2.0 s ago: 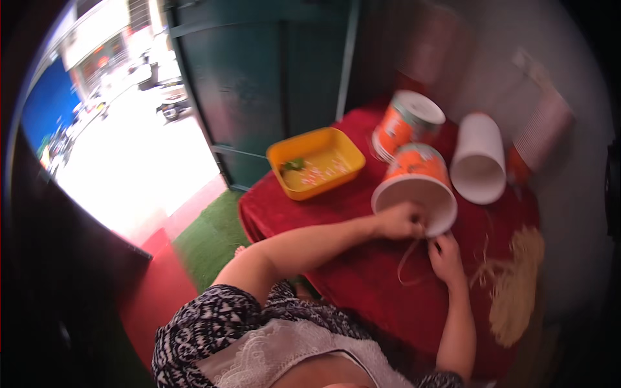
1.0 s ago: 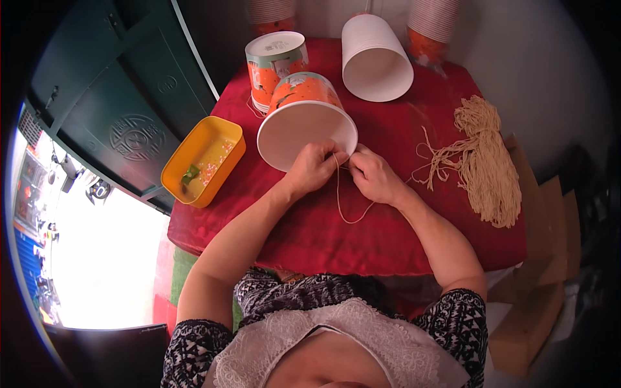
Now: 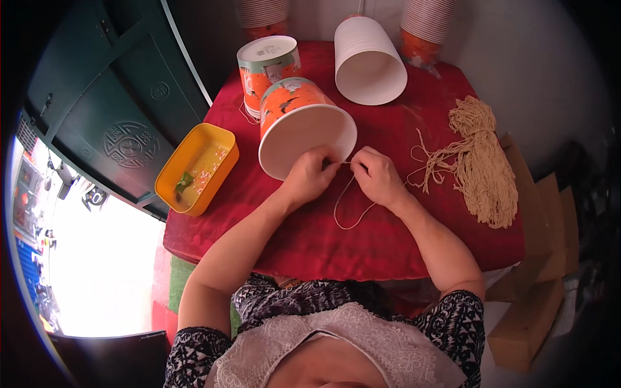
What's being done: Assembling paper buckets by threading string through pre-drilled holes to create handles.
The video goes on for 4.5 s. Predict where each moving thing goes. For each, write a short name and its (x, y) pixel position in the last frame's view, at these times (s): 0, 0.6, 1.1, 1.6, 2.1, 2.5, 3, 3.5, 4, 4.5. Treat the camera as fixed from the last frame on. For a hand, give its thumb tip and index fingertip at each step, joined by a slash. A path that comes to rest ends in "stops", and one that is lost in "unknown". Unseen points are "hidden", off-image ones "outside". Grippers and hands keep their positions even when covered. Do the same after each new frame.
piece of beige string: (343, 228) (353, 222) stops
right hand: (353, 164)/(356, 165) (347, 168)/(351, 155) (343, 165)/(347, 163) (342, 159)/(344, 160) (340, 160)/(342, 162) (341, 162)/(346, 160) (343, 161)/(346, 158) (341, 166)/(345, 165) stops

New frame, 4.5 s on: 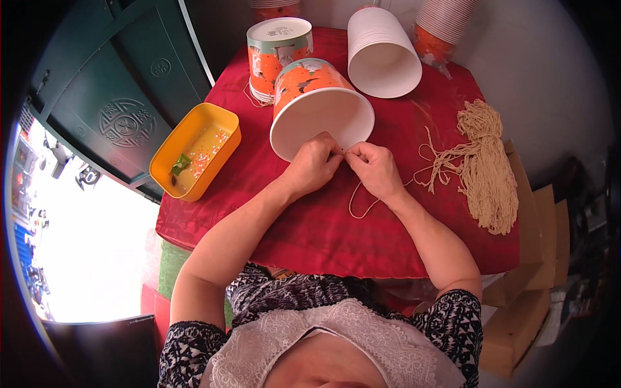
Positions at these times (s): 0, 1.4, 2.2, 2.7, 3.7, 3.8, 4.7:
orange printed paper bucket: (320, 107) (317, 106) (355, 119) (350, 120) (246, 56) (258, 58) (318, 86)
piece of beige string: (356, 217) (356, 216) (366, 197) (369, 195) (262, 139) (259, 134) (300, 152)
left hand: (338, 159)/(338, 156) (325, 146)/(321, 148) (350, 178)/(348, 165) (310, 135)/(301, 114) (254, 97)/(281, 107) (264, 98)/(289, 111) (304, 118)/(341, 128)
right hand: (348, 155)/(349, 157) (350, 169)/(346, 166) (407, 120)/(407, 114) (395, 125)/(403, 109) (389, 134)/(381, 134) (394, 130)/(385, 125) (409, 122)/(384, 116)

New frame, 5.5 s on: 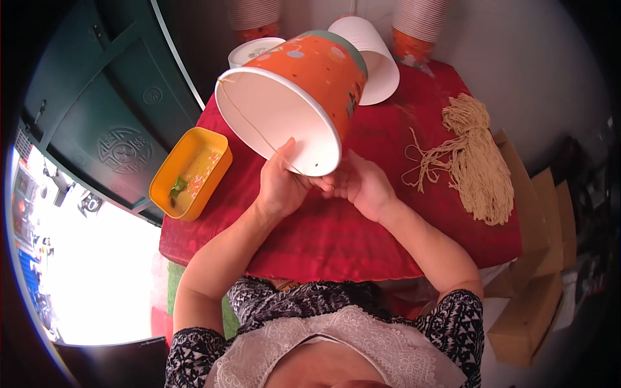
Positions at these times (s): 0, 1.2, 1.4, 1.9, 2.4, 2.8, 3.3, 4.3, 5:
orange printed paper bucket: (291, 100) (299, 108) (294, 105) (305, 108) (312, 111) (315, 111) (317, 114) (323, 110) (293, 139)
piece of beige string: (282, 161) (306, 173) (304, 167) (290, 171) (294, 172) (296, 173) (299, 175) (326, 201) (316, 189)
left hand: (287, 136)/(323, 149) (290, 141)/(319, 146) (288, 138)/(316, 142) (289, 136)/(328, 145) (292, 138)/(332, 150) (293, 139)/(333, 150) (296, 141)/(333, 152) (352, 208)/(344, 208) (322, 175)/(322, 167)
right hand: (354, 147)/(326, 166) (375, 133)/(366, 136) (360, 143)/(353, 149) (337, 174)/(337, 179) (338, 175)/(345, 183) (336, 176)/(343, 184) (337, 174)/(342, 181) (355, 153)/(356, 174) (335, 169)/(342, 183)

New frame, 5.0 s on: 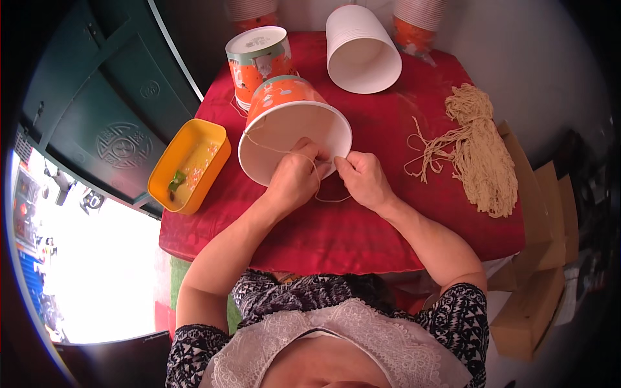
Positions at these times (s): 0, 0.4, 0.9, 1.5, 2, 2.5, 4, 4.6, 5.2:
piece of beige string: (317, 179) (320, 183) (320, 175) (312, 179) (314, 174) (316, 169) (316, 164) (314, 169) (314, 160)
left hand: (323, 165)/(323, 156) (326, 166)/(324, 162) (320, 162)/(319, 168) (329, 163)/(330, 165) (331, 168)/(333, 166) (337, 169)/(333, 167) (331, 170)/(328, 167) (330, 175)/(328, 169) (331, 168)/(336, 157)
right hand: (336, 159)/(343, 173) (334, 159)/(340, 170) (339, 155)/(341, 167) (342, 169)/(348, 176) (340, 166)/(341, 176) (336, 171)/(332, 171) (338, 177)/(340, 173) (342, 159)/(339, 154) (343, 157)/(336, 143)

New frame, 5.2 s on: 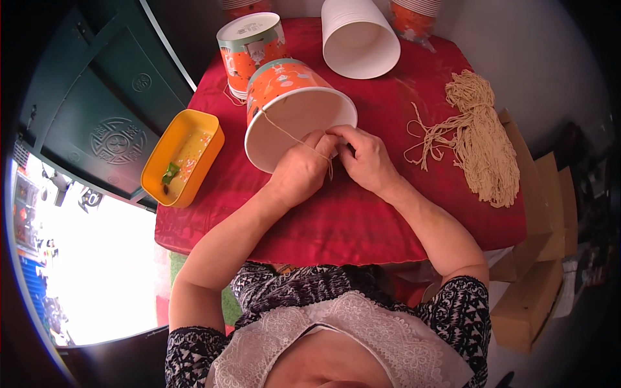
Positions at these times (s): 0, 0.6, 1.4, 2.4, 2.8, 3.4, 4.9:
orange printed paper bucket: (298, 112) (297, 113) (297, 112) (293, 111) (293, 110) (283, 112) (289, 111)
piece of beige string: (310, 147) (308, 144) (306, 147) (296, 132) (298, 137) (290, 141) (292, 157)
left hand: (328, 156)/(333, 144) (321, 152)/(319, 144) (329, 155)/(322, 149) (318, 148)/(316, 154) (321, 145)/(325, 152) (317, 138)/(316, 150) (320, 135)/(321, 151)
right hand: (341, 144)/(333, 130) (341, 142)/(332, 128) (338, 150)/(337, 144) (339, 161)/(339, 156) (337, 162)/(338, 158) (338, 160)/(339, 157) (322, 184)/(313, 185)

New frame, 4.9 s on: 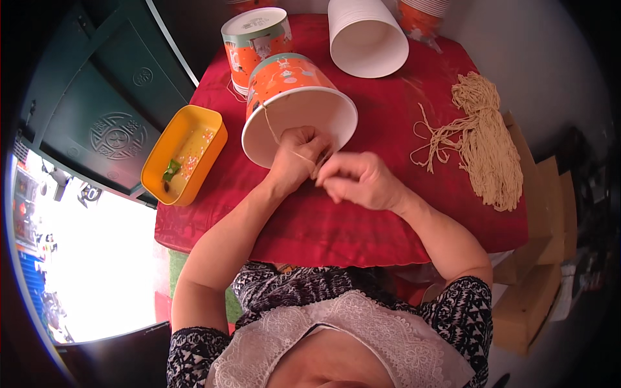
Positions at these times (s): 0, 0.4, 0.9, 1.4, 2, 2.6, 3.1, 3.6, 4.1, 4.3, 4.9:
piece of beige string: (299, 155) (299, 174) (300, 174) (300, 171) (297, 161) (298, 157) (298, 156) (303, 157) (309, 150) (306, 153) (302, 148)
right hand: (329, 185)/(321, 185) (348, 146)/(356, 151) (341, 160)/(346, 158) (341, 160)/(344, 157) (337, 160)/(340, 156) (339, 157)/(342, 155) (341, 160)/(344, 157) (342, 154)/(345, 155) (345, 154)/(345, 151) (342, 165)/(337, 154) (345, 169)/(344, 160)

